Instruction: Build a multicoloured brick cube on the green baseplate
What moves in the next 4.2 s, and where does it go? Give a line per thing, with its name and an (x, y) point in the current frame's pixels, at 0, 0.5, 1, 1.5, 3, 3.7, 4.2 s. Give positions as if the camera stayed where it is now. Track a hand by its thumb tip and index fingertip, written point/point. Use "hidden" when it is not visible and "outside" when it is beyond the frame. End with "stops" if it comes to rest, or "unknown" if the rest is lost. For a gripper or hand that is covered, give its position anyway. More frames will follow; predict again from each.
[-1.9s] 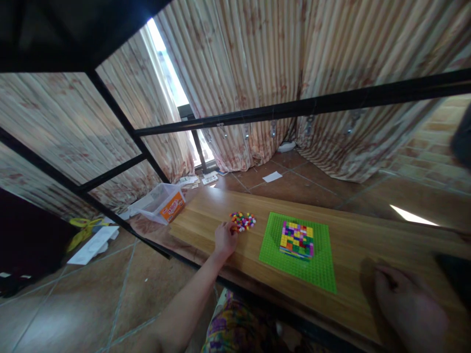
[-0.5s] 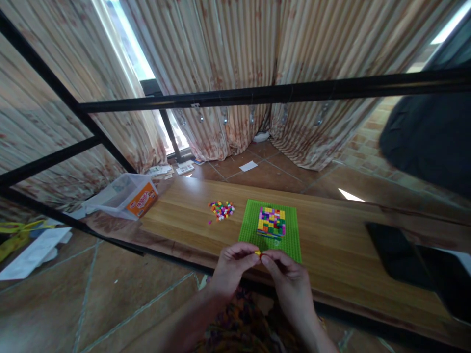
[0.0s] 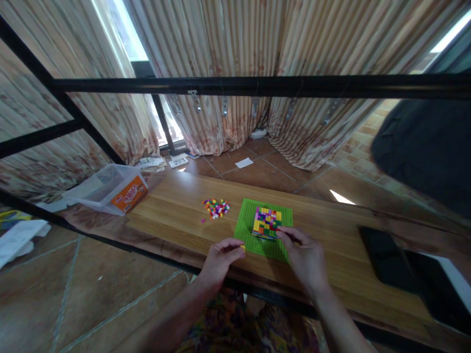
small red brick: (277, 231) (267, 221) (266, 220) (269, 221) hidden hidden hidden
small yellow brick: (243, 247) (235, 244) (237, 247) (237, 247) (255, 247) (271, 222) (270, 224)
left hand: (247, 250)/(244, 246) (239, 245)/(237, 243) (242, 248)/(239, 247) (241, 248)/(239, 247) (258, 249)/(255, 247) (250, 240)/(250, 241) (246, 240)/(246, 241)
right hand: (278, 232)/(275, 231) (267, 223)/(265, 224) (269, 224)/(265, 222) (272, 223)/(268, 220) (258, 251)/(255, 250) (273, 220)/(271, 224) (271, 219)/(270, 227)

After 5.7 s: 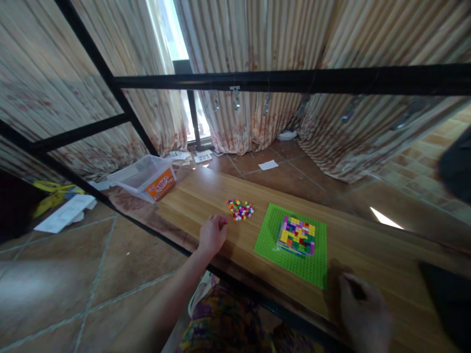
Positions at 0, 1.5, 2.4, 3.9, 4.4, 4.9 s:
left hand: (224, 226)/(226, 221) (304, 239)/(301, 239) (303, 240)/(299, 243) (297, 241)/(305, 240) (298, 245)/(304, 240) (232, 223)/(231, 218)
right hand: (342, 279)/(342, 279) (337, 275)/(332, 274) (337, 274)/(331, 274) (336, 275)/(331, 274) (335, 276)/(332, 275) (336, 278)/(334, 276)

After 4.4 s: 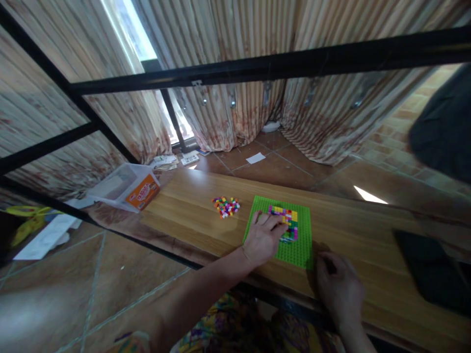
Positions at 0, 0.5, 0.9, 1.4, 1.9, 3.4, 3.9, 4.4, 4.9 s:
left hand: (283, 234)/(289, 228) (220, 221)/(219, 217) (222, 219)/(223, 218) (246, 225)/(252, 224) (282, 226)/(286, 229) (285, 224)/(286, 227) (286, 225)/(287, 228) (282, 226)/(286, 227) (279, 229)/(289, 228)

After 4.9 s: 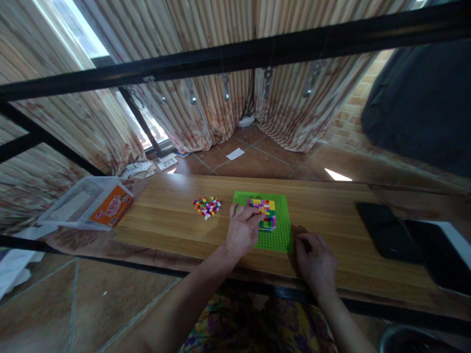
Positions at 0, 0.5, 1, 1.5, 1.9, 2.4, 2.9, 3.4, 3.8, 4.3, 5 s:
small pink brick: hidden hidden hidden hidden (212, 223) (241, 248) (247, 256) (243, 262) (227, 238) (214, 220) (214, 220)
small white brick: hidden hidden hidden hidden hidden hidden hidden hidden (207, 245) (197, 231) (244, 235)
left hand: (259, 221)/(268, 219) (259, 222)/(267, 217) (198, 226)/(200, 220) (207, 219)/(207, 219) (214, 223)/(213, 227) (243, 252)/(242, 253) (248, 255)/(251, 256) (245, 258)/(245, 264) (209, 244)/(208, 244) (200, 232)/(199, 231) (246, 240)/(242, 236)
right hand: (299, 239)/(297, 240) (299, 240)/(297, 240) (300, 242)/(299, 240) (300, 242)/(300, 240) (298, 242)/(298, 240) (244, 250)/(242, 247) (255, 259)/(253, 255) (245, 260)/(243, 264) (220, 238)/(217, 240) (217, 223)/(213, 220) (248, 234)/(244, 235)

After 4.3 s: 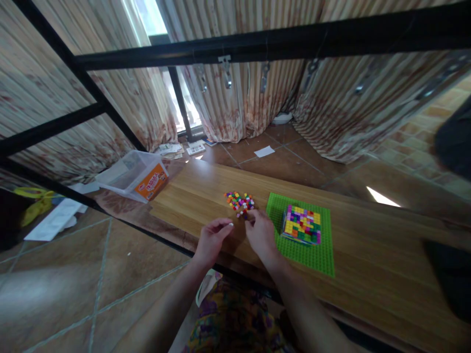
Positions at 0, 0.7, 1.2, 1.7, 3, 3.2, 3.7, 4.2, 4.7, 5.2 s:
small white brick: (232, 225) (283, 241) (303, 225) (301, 226) hidden hidden hidden hidden hidden hidden
left hand: (235, 226)/(233, 224) (286, 248)/(280, 242) (273, 245)/(274, 244) (273, 244)/(274, 246) (244, 225)/(244, 222) (244, 225)/(244, 222) (233, 220)/(236, 216) (237, 217)/(240, 217) (289, 225)/(293, 227) (308, 227)/(306, 235)
right hand: (249, 220)/(245, 216) (290, 242)/(283, 242) (305, 225)/(300, 225) (306, 229)/(300, 228) (305, 234)/(299, 224) (305, 234)/(299, 224) (313, 241)/(316, 225) (312, 272)/(308, 260) (347, 265)/(343, 258) (344, 266)/(336, 258)

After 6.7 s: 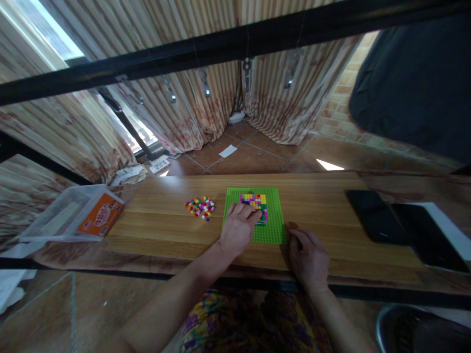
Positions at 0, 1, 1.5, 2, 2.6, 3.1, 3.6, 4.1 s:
left hand: (258, 219)/(261, 216) (205, 226)/(210, 221) (207, 224)/(211, 222) (254, 219)/(256, 220) (259, 217)/(260, 218) (259, 217)/(260, 221) (260, 217)/(260, 223) (219, 224)/(224, 224)

